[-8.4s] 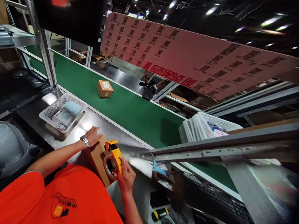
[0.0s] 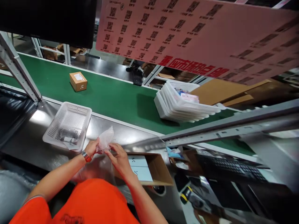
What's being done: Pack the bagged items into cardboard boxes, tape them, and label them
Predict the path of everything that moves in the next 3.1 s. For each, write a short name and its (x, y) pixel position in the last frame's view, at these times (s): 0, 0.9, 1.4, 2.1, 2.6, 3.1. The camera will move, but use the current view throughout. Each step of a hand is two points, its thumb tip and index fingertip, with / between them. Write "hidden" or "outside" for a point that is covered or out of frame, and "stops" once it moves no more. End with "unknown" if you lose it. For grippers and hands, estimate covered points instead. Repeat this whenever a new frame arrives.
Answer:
bubble wrap pouch: (106, 140) (125, 146) (109, 153) (117, 174) (162, 184) (152, 168)
small white packet: (69, 139) (74, 132) (100, 157) (117, 175) hidden hidden
left hand: (102, 136)/(100, 146) (76, 132)/(76, 128) (103, 161)/(101, 155) (108, 156)/(101, 163) (166, 173)/(159, 180) (137, 194)/(134, 187)
right hand: (106, 149)/(104, 147) (128, 142)/(128, 143) (112, 143)/(108, 148) (131, 166)/(121, 165) (159, 179)/(149, 172) (152, 173)/(152, 166)

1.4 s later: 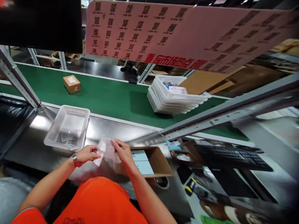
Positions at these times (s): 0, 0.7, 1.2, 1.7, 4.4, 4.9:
open brown cardboard box: (143, 163) (143, 163) (143, 163) (141, 166) (119, 159) (118, 160)
bubble wrap pouch: (109, 150) (117, 169) (161, 175) (153, 163) (129, 160) (122, 159)
small white packet: (100, 153) (116, 168) hidden hidden hidden hidden
left hand: (104, 158)/(102, 153) (109, 153)/(102, 160) (163, 164)/(158, 171) (140, 189)/(137, 183) (121, 158)/(125, 154) unknown
right hand: (111, 140)/(108, 146) (129, 160)/(121, 160) (158, 170)/(149, 165) (154, 168)/(153, 161) (143, 165)/(134, 152) (141, 167)/(133, 153)

